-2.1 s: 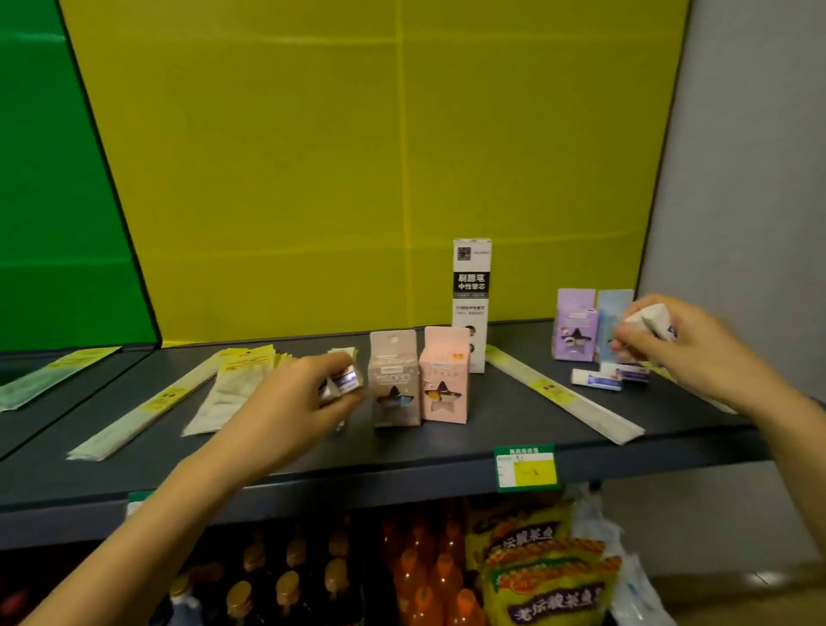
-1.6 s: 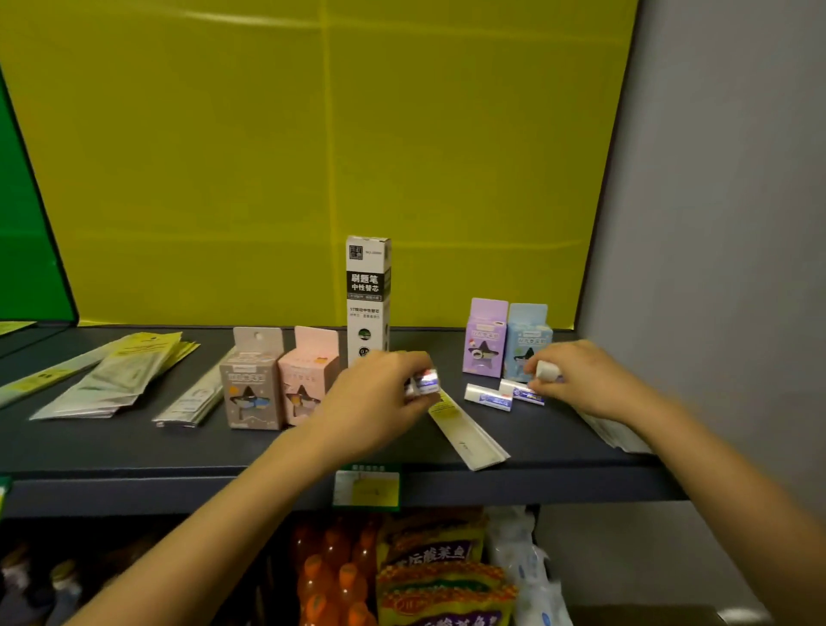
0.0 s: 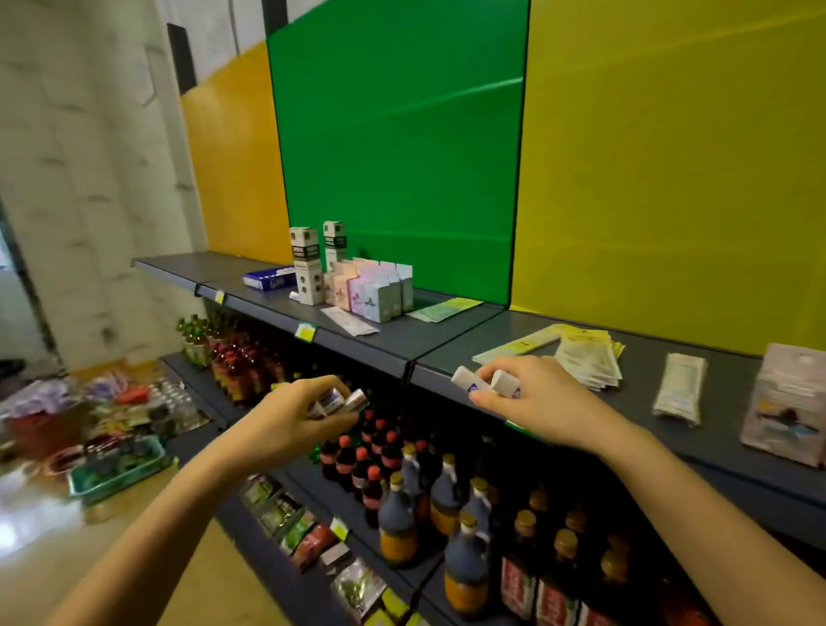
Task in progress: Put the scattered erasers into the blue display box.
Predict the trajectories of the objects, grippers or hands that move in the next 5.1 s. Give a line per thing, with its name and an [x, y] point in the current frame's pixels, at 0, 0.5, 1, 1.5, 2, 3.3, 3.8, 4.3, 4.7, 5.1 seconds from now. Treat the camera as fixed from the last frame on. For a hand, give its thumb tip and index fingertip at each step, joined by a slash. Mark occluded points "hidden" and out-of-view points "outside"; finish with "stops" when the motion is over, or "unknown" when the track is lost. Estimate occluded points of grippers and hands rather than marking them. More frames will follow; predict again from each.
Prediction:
handful of white erasers: [329, 403] [226, 359] [200, 293] [175, 264] [229, 251] [275, 262] [276, 266] [276, 266] [272, 259] [262, 249]
handful of white erasers: [505, 383] [336, 329] [267, 282] [251, 254] [280, 245] [287, 269] [288, 269] [289, 267] [283, 256] [268, 250]
white eraser with blue label: [354, 401] [244, 356] [215, 291] [188, 262] [237, 251] [274, 267] [275, 270] [274, 270] stops
white eraser with blue label: [469, 381] [309, 330] [248, 285] [234, 255] [264, 249] [272, 267] [271, 267] [269, 266] [260, 259] [260, 259]
left hand: [361, 414]/[356, 409] [248, 363]/[241, 365] [217, 295]/[214, 295] [190, 266]/[191, 267] [236, 254]/[237, 257] [274, 266]/[278, 266] [276, 271]/[279, 269] [275, 270]/[278, 270] [272, 263]/[272, 265] [264, 254]/[264, 257]
right hand: [466, 387]/[468, 388] [309, 330]/[310, 338] [250, 284]/[257, 296] [233, 254]/[242, 265] [268, 256]/[277, 257] [282, 272]/[286, 272] [282, 272]/[286, 272] [281, 271]/[287, 272] [277, 259]/[281, 263] [257, 247]/[271, 261]

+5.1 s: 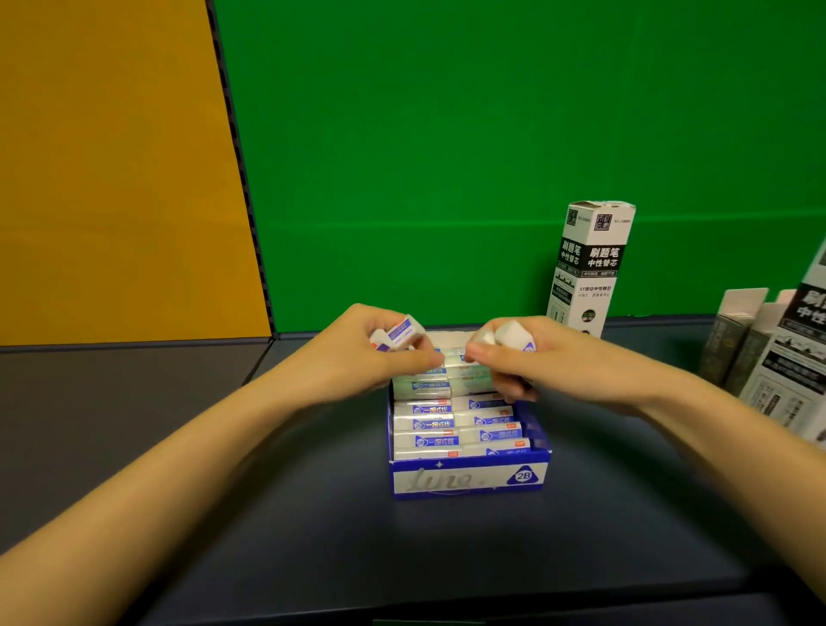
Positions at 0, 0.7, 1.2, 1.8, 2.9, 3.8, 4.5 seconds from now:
handful of white erasers: [399, 336] [353, 319] [338, 336] [344, 346] [341, 346] [361, 360] [365, 372]
handful of white erasers: [511, 338] [498, 345] [479, 395] [472, 398] hidden hidden hidden
left hand: [447, 354]/[434, 365] [406, 329]/[402, 330] [384, 341]/[384, 343] [388, 358]/[397, 347] [382, 338]/[373, 368] [390, 371]/[396, 356] [416, 385]/[405, 362]
right hand: [462, 343]/[474, 371] [469, 313]/[475, 365] [461, 408]/[449, 383] [471, 404]/[462, 394] [419, 394]/[411, 377] [390, 362]/[390, 354] [412, 369]/[410, 353]

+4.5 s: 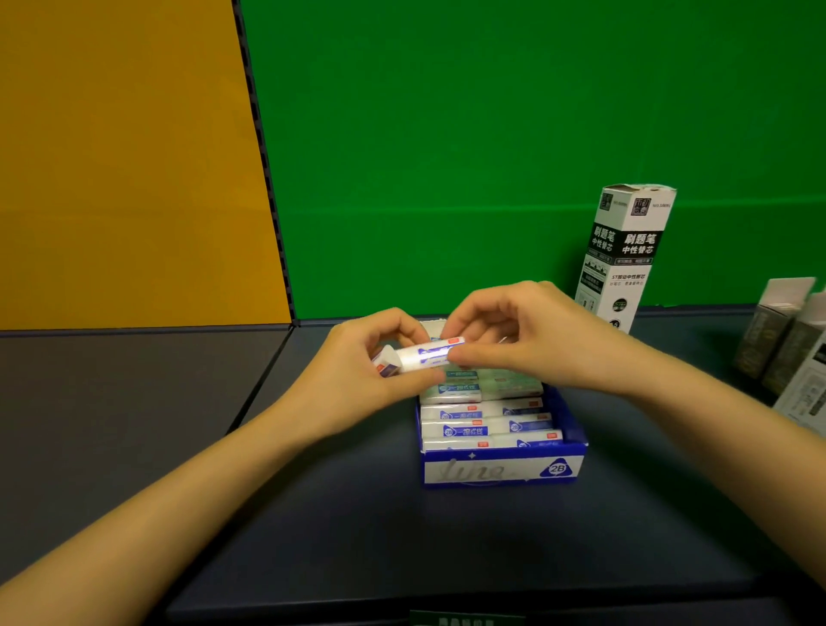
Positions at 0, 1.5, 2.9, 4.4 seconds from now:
handful of white erasers: [394, 360] [396, 364] [450, 399] hidden
left hand: [446, 374]/[434, 350] [413, 378]/[414, 355] [447, 408]/[437, 396] [475, 384]/[471, 379]
right hand: [443, 358]/[439, 341] [506, 403]/[501, 387] [456, 401]/[450, 382] [578, 389]/[551, 373]

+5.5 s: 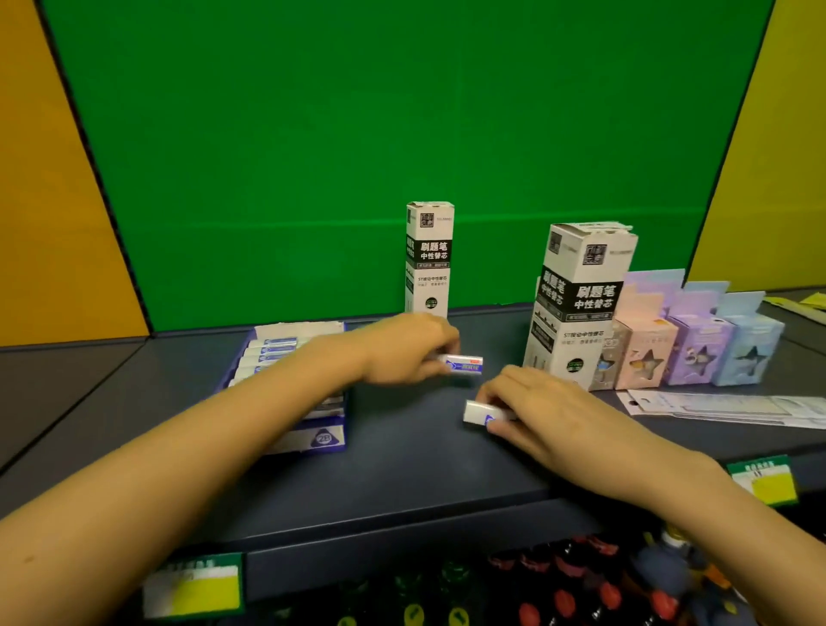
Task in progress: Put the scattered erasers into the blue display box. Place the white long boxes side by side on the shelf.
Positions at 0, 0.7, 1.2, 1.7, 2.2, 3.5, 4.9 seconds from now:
white eraser with blue label: [460, 364] [240, 401] [253, 412] [260, 410] [260, 409] [266, 403] hidden
white eraser with blue label: [487, 414] [301, 385] [309, 390] [308, 396] [302, 403] [314, 398] hidden
long white pen refill box: [430, 266] hidden hidden hidden hidden hidden [442, 245]
left hand: [454, 358]/[449, 349] [237, 410]/[252, 392] [248, 414]/[254, 393] [248, 409]/[247, 406] [250, 410]/[264, 399] [261, 393]/[281, 358] [466, 250]/[438, 225]
right hand: [478, 416]/[473, 402] [291, 391]/[276, 372] [296, 405]/[287, 379] [295, 411]/[294, 385] [297, 409]/[295, 395] [313, 380]/[308, 352] [550, 303]/[584, 253]

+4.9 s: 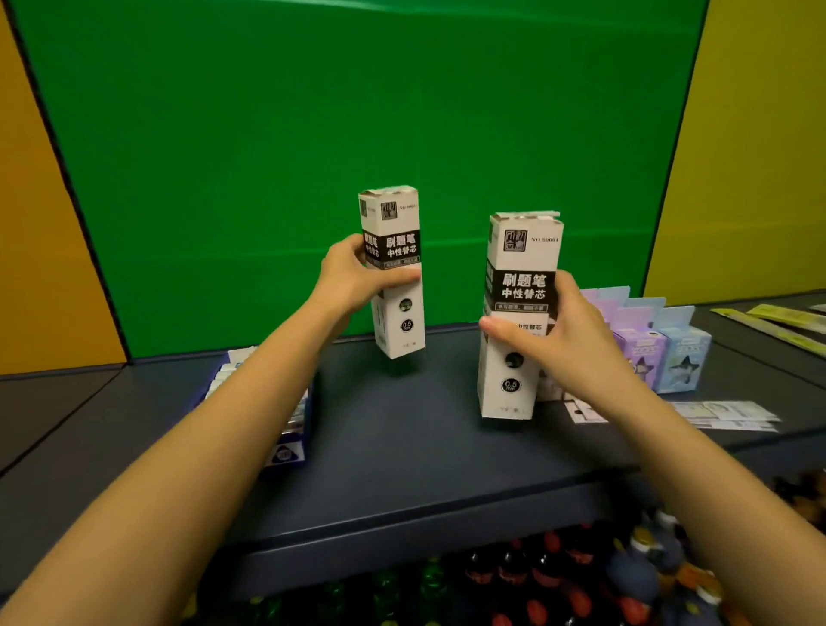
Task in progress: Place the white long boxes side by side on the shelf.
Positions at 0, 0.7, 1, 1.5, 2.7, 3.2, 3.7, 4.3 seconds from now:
long white pen refill box: [394, 271] outside outside outside outside outside outside outside
long white pen refill box: [519, 316] outside outside outside outside outside outside outside
left hand: [416, 275]/[392, 252] outside outside outside outside outside outside outside
right hand: [480, 323]/[512, 277] outside outside outside outside outside outside outside

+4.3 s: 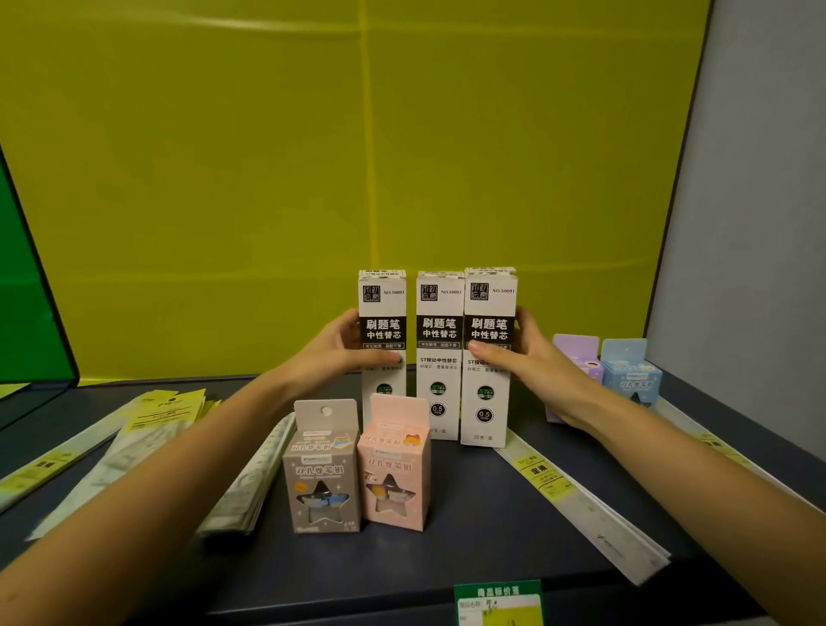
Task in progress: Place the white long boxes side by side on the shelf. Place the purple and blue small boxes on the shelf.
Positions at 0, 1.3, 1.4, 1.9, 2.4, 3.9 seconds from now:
long white pen refill box: [383, 348] [361, 355] [361, 356] [363, 354] [388, 372] hidden
long white pen refill box: [488, 358] [458, 357] [459, 359] [461, 360] [472, 368] [472, 368]
long white pen refill box: [440, 355] [410, 355] stops
small purple box with star window: [576, 374] [576, 374] [576, 374] [576, 374] [576, 374] [431, 340]
small blue box with star window: [630, 377] [630, 377] [630, 377] [630, 377] [630, 377] [646, 298]
left hand: [399, 372]/[395, 317] [397, 403]/[384, 348] [386, 401]/[384, 355] [354, 366]/[348, 316] [441, 298]/[431, 302] [479, 349]/[379, 284]
right hand: [466, 345]/[484, 303] [420, 388]/[439, 324] [423, 393]/[442, 325] [473, 379]/[486, 299] [609, 361]/[611, 293] [687, 303]/[619, 259]

